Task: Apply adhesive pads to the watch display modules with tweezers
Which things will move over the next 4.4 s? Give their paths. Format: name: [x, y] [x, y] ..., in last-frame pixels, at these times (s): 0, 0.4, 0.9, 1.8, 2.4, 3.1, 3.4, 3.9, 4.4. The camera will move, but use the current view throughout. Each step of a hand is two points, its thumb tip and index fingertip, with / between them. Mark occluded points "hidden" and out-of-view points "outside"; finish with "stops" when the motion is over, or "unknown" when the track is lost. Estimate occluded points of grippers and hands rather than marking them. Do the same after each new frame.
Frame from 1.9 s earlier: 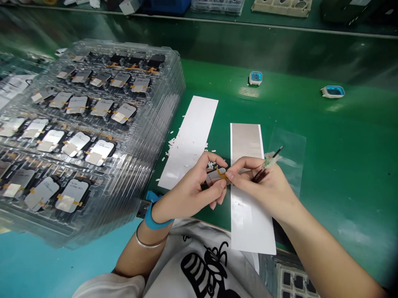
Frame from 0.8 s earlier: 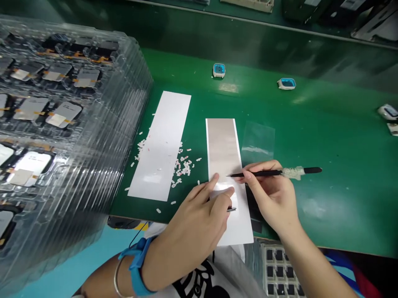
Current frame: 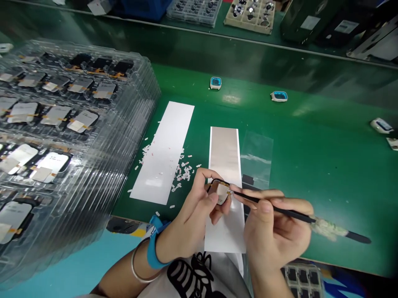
black tweezers with taped grip: [298, 216] [296, 213] [293, 211] [321, 202] [309, 187] [351, 205] [339, 241] [315, 228] [311, 223]
watch display module: [218, 191] [220, 189] [218, 190] [240, 199] [250, 197] [245, 195] [237, 190] [234, 184] [234, 184]
thin black adhesive strip: hidden hidden hidden hidden [258, 181] [270, 185] [242, 193] [237, 187] [237, 186]
left hand: [220, 187]/[222, 187] [220, 185]/[224, 187] [221, 184]/[217, 192] [241, 201]/[241, 203] [248, 202]/[250, 201] [246, 201]/[257, 194] [235, 192]/[249, 168] [237, 193]/[247, 165] [237, 193]/[246, 164]
right hand: [258, 200]/[273, 205] [259, 196]/[272, 202] [259, 197]/[269, 201] [285, 188]/[296, 192] [275, 180]/[283, 182] [305, 189]/[322, 195] [270, 212]/[305, 222] [265, 201]/[289, 209] [265, 199]/[287, 208]

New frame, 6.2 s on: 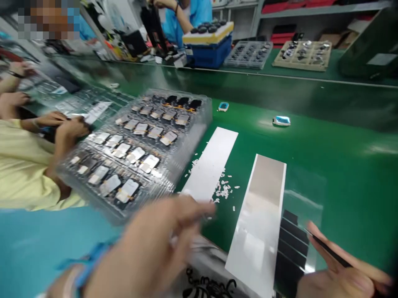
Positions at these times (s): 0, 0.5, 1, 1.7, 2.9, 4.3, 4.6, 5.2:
black tweezers with taped grip: hidden hidden hidden [281, 261] [263, 188] [320, 194] [312, 223] [331, 231]
watch display module: hidden [154, 92] [157, 95] [161, 100] stops
watch display module: [171, 100] [171, 100] [171, 99] [221, 213] [226, 197] [240, 209] [253, 240] [250, 226]
gray adhesive pad: hidden hidden hidden hidden hidden hidden [255, 207] [267, 209]
left hand: [201, 207]/[215, 192] [164, 93]/[162, 93] [172, 99]/[172, 86] [220, 225]/[226, 223] [233, 191]/[228, 197] [245, 208]/[244, 212] [254, 242]/[257, 243] [252, 228]/[260, 226]

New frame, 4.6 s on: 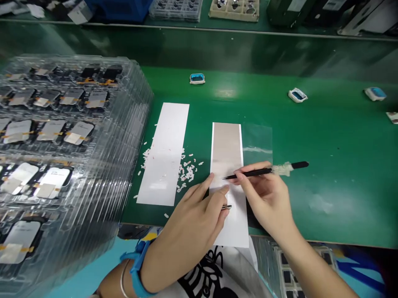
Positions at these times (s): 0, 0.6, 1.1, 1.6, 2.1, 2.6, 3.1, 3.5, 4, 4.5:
black tweezers with taped grip: [266, 171] [280, 173] [298, 196] [287, 193] [284, 194] [305, 195] [312, 169] [313, 170] [371, 187] [338, 218]
watch display module: [225, 207] [220, 196] [213, 186] [213, 184] [216, 185] [213, 183] [247, 194] [246, 193] [242, 194] [231, 184]
gray adhesive pad: [220, 177] [229, 175] [228, 180] [223, 183] [218, 186] [219, 184] hidden hidden hidden hidden
thin black adhesive strip: hidden hidden hidden hidden hidden hidden [259, 172] [259, 172] [275, 177] [236, 188]
left hand: [225, 210]/[228, 209] [220, 198]/[227, 193] [221, 179]/[217, 177] [219, 181]/[214, 177] [214, 177]/[219, 179] [219, 176]/[213, 182] [251, 195]/[253, 198] [250, 193]/[252, 196] [250, 196]/[256, 195] [237, 189]/[245, 162]
right hand: [237, 174]/[239, 175] [255, 171]/[261, 171] [265, 184]/[276, 186] [258, 185]/[267, 187] [253, 185]/[262, 189] [276, 184]/[286, 186] [281, 166]/[284, 168] [281, 167]/[285, 169] [307, 177]/[323, 179] [271, 196]/[298, 201]

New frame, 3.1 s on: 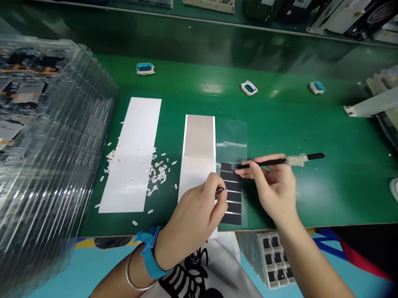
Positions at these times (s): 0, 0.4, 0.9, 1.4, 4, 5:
black tweezers with taped grip: [278, 161] [278, 163] [320, 177] [284, 212] [249, 175] [253, 175]
watch display module: [220, 191] [219, 190] [213, 192] [200, 183] [14, 63] outside
thin black adhesive strip: [232, 167] [232, 168] [242, 173] [198, 187] hidden hidden
left hand: [223, 191]/[225, 194] [222, 190]/[225, 192] [221, 193]/[226, 191] [205, 188]/[213, 159] [42, 54]/[23, 54] outside
right hand: [250, 161]/[255, 162] [250, 161]/[255, 163] [270, 171]/[283, 172] [233, 193]/[250, 199] [224, 170]/[235, 173] [221, 173]/[235, 171]

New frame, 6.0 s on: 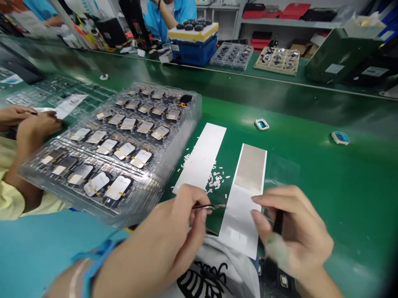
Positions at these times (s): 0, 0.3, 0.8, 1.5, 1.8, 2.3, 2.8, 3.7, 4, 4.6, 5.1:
black tweezers with taped grip: [276, 236] [235, 221] [234, 203] [249, 179] [245, 189] [233, 214] [257, 184] [253, 183] [252, 185] [251, 180] [250, 183]
watch display module: [204, 207] [216, 190] [217, 186] [214, 183] [214, 184] stops
left hand: [201, 206]/[209, 200] [223, 191]/[225, 190] [223, 185]/[225, 187] [217, 181]/[215, 181] [218, 182]/[215, 182] [215, 177]/[215, 179] [217, 184]/[220, 183] [218, 184]/[221, 182] [221, 183]/[220, 181] [218, 184]/[220, 182] [221, 186]/[219, 182]
right hand: [254, 208]/[253, 202] [234, 193]/[228, 189] [236, 181]/[231, 182] [220, 178]/[220, 187] [219, 182]/[221, 187] [234, 191]/[220, 189] [228, 184]/[226, 188] [223, 184]/[226, 190] [222, 181]/[225, 188] [221, 185]/[225, 194] [223, 184]/[224, 195]

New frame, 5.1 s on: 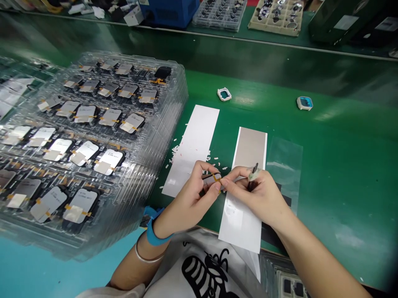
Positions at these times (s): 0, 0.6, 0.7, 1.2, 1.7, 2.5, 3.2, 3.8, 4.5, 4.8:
black tweezers with taped grip: [252, 176] [321, 181] [320, 184] [316, 183] [349, 218] [346, 222] [340, 215] [376, 216] [315, 180] [303, 173]
watch display module: [213, 180] [256, 207] [263, 207] [260, 204] [253, 187] [258, 190] [256, 191] [249, 200] hidden hidden
gray adhesive pad: hidden [258, 175] [260, 178] [262, 181] [263, 191] [261, 193] [258, 194] [248, 199] hidden hidden
left hand: [219, 182]/[215, 177] [254, 210]/[263, 212] [257, 209]/[266, 213] [254, 207]/[263, 210] [255, 180]/[253, 186] [257, 182]/[263, 190] [258, 182]/[260, 190] [259, 204]/[246, 211] unknown
right hand: [220, 181]/[223, 192] [292, 171]/[284, 176] [286, 176]/[289, 179] [292, 175]/[295, 178] [310, 201]/[327, 206] [301, 200]/[321, 208] [300, 198]/[316, 203] [334, 197]/[345, 200] unknown

